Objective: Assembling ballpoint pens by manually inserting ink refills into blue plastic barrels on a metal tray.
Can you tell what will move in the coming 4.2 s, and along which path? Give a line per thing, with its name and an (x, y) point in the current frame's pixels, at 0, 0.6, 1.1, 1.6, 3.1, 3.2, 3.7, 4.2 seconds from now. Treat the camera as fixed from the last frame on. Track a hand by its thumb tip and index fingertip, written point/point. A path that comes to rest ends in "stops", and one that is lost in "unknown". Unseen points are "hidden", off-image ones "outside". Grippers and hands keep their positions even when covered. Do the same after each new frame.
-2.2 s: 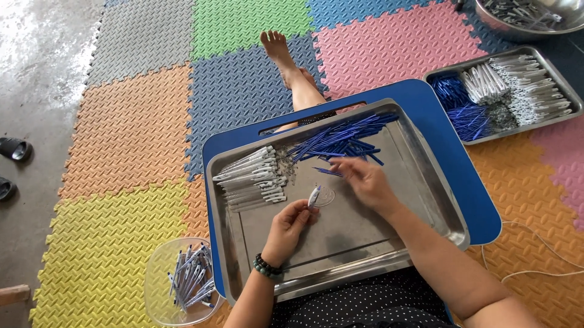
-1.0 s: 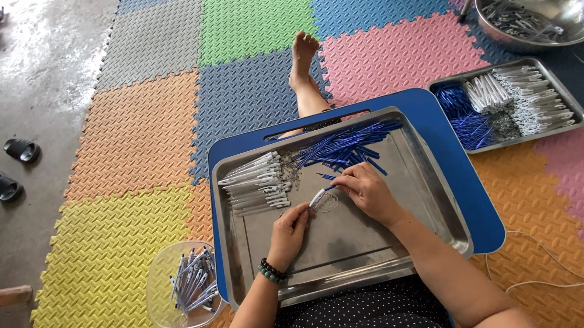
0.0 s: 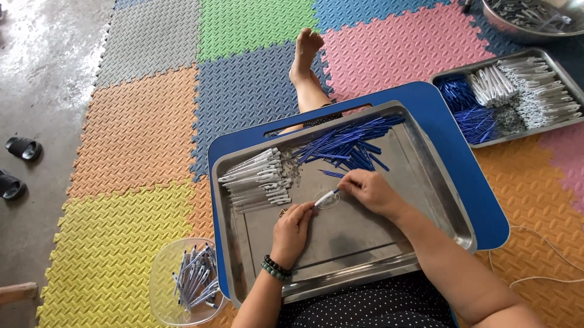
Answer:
white and clear pen barrel: (320, 201) (320, 203) (323, 206) (226, 201) hidden hidden hidden hidden
white and clear pen barrel: hidden hidden hidden hidden (300, 181) (309, 186) stops
left hand: (307, 212)/(315, 205) (309, 213)/(318, 205) (315, 215)/(319, 206) (222, 217)/(217, 205) (304, 194)/(301, 182) (314, 201)/(309, 189) (319, 203)/(313, 192) (312, 204)/(308, 194)
right hand: (341, 184)/(340, 189) (332, 189)/(335, 197) (332, 183)/(349, 201) (345, 179)/(345, 179) (316, 180)/(317, 179) (319, 186)/(321, 182) (317, 199)/(320, 194) (329, 186)/(331, 183)

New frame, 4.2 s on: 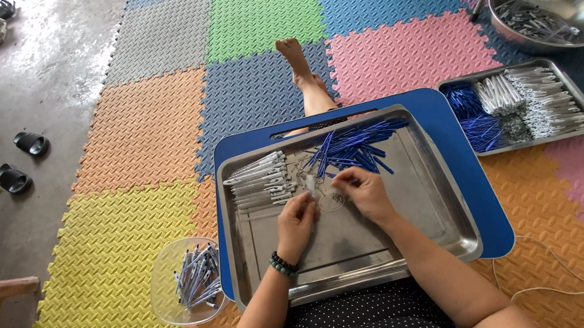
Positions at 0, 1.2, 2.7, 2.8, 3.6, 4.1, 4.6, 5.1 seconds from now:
white and clear pen barrel: (310, 190) (316, 197) (327, 200) (321, 200) (319, 196) (322, 198) (318, 197) (324, 201)
thin blue ink refill: hidden (349, 160) (340, 184) hidden hidden hidden hidden hidden
short blue pen plunger: hidden hidden hidden hidden (357, 160) (338, 168) (334, 179) (339, 181)
left hand: (314, 204)/(310, 194) (314, 207)/(319, 194) (319, 210)/(324, 199) (318, 210)/(322, 198) (315, 206)/(319, 197) (318, 207)/(321, 198) (314, 206)/(318, 197) (318, 209)/(323, 200)
right hand: (331, 186)/(334, 184) (349, 162)/(346, 159) (357, 158)/(354, 157) (366, 154)/(363, 153) (360, 168)/(359, 162) (347, 174)/(343, 168) (348, 177)/(342, 173) (347, 175)/(345, 169)

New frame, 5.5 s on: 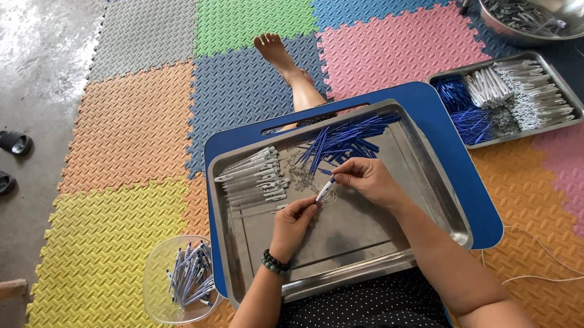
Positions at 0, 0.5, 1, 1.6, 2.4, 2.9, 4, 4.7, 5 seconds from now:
white and clear pen barrel: (320, 197) (320, 196) (320, 198) (167, 239) hidden hidden hidden hidden hidden
white and clear pen barrel: (263, 211) (263, 211) (263, 211) (263, 211) (272, 207) (305, 194) (301, 204) (302, 201) (306, 202)
left hand: (314, 207)/(317, 198) (317, 206)/(319, 199) (315, 208)/(319, 201) (166, 252)/(164, 247) (269, 210)/(273, 205) (295, 204)/(301, 198) (295, 209)/(302, 204) (296, 215)/(299, 201) (299, 216)/(303, 203)
right hand: (336, 179)/(333, 174) (333, 181)/(331, 180) (332, 182)/(327, 179) (316, 193)/(317, 188) (330, 179)/(326, 176) (324, 181)/(322, 179) (369, 147)/(370, 145) (358, 165)/(355, 153) (351, 168)/(347, 156)

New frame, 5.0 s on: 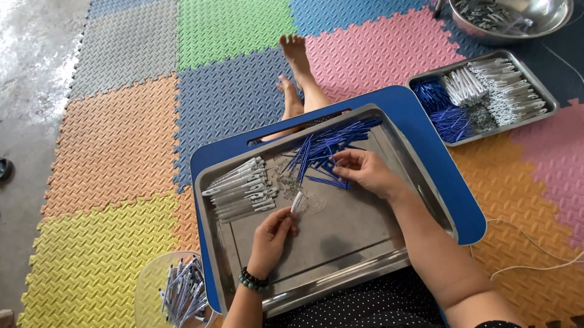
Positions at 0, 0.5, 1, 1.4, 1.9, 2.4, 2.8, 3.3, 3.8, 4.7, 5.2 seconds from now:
thin blue ink refill: (334, 163) (331, 159) (337, 158) (334, 160) (316, 179) hidden hidden hidden hidden hidden hidden
short blue pen plunger: hidden hidden hidden hidden (368, 169) (361, 164) (329, 170) (311, 187) (314, 192) hidden hidden
right hand: (337, 172)/(332, 160) (329, 170)/(335, 136) (342, 154)/(353, 133) (340, 157)/(351, 139) (322, 174)/(324, 160) (369, 170)/(369, 168) (329, 179)/(324, 150) (320, 182)/(312, 173) (321, 184)/(319, 188) (314, 193)/(315, 203) (315, 193)/(316, 204)

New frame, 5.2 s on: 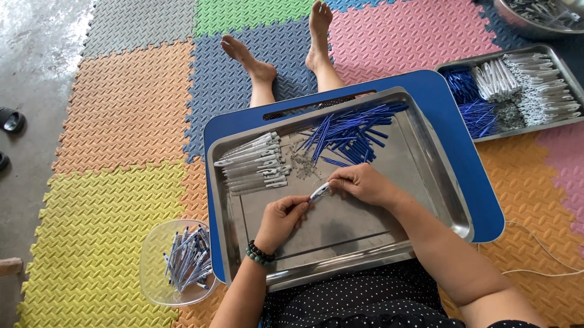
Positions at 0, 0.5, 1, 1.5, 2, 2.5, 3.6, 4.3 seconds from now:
white and clear pen barrel: (315, 195) (316, 195) (316, 194) (216, 181) hidden hidden hidden hidden
bunch of white pen barrels: (254, 163) (254, 163) (254, 163) (254, 163) (254, 163) (262, 165) (263, 191) (255, 187)
left hand: (307, 204)/(311, 198) (306, 205)/(310, 198) (307, 203)/(309, 197) (214, 197)/(212, 183) (179, 223)/(179, 215) (253, 157)/(249, 149) (264, 179)/(261, 171) (314, 188)/(314, 173)
right hand: (331, 178)/(331, 189) (328, 174)/(336, 194) (324, 169)/(342, 196) (323, 172)/(321, 169) (324, 176)/(327, 174) (337, 171)/(334, 169) (343, 167)/(338, 162) (328, 171)/(326, 170)

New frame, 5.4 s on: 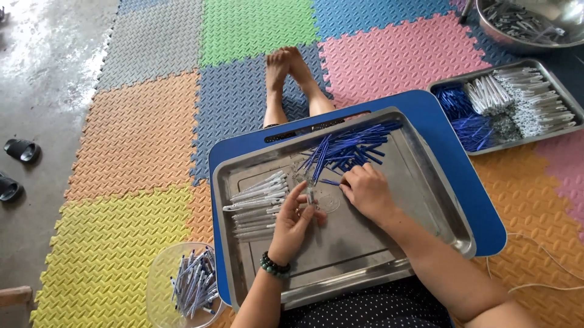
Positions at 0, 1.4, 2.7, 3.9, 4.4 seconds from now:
white and clear pen barrel: (311, 201) (320, 215) (321, 205) (321, 200) (322, 196)
left hand: (311, 207)/(304, 182) (319, 215)/(323, 195) (318, 209)/(324, 198) (315, 207)/(322, 201) (313, 207)/(318, 199)
right hand: (343, 185)/(345, 182) (340, 176)/(333, 179) (342, 175)/(340, 160) (339, 176)/(339, 172) (340, 175)/(337, 175)

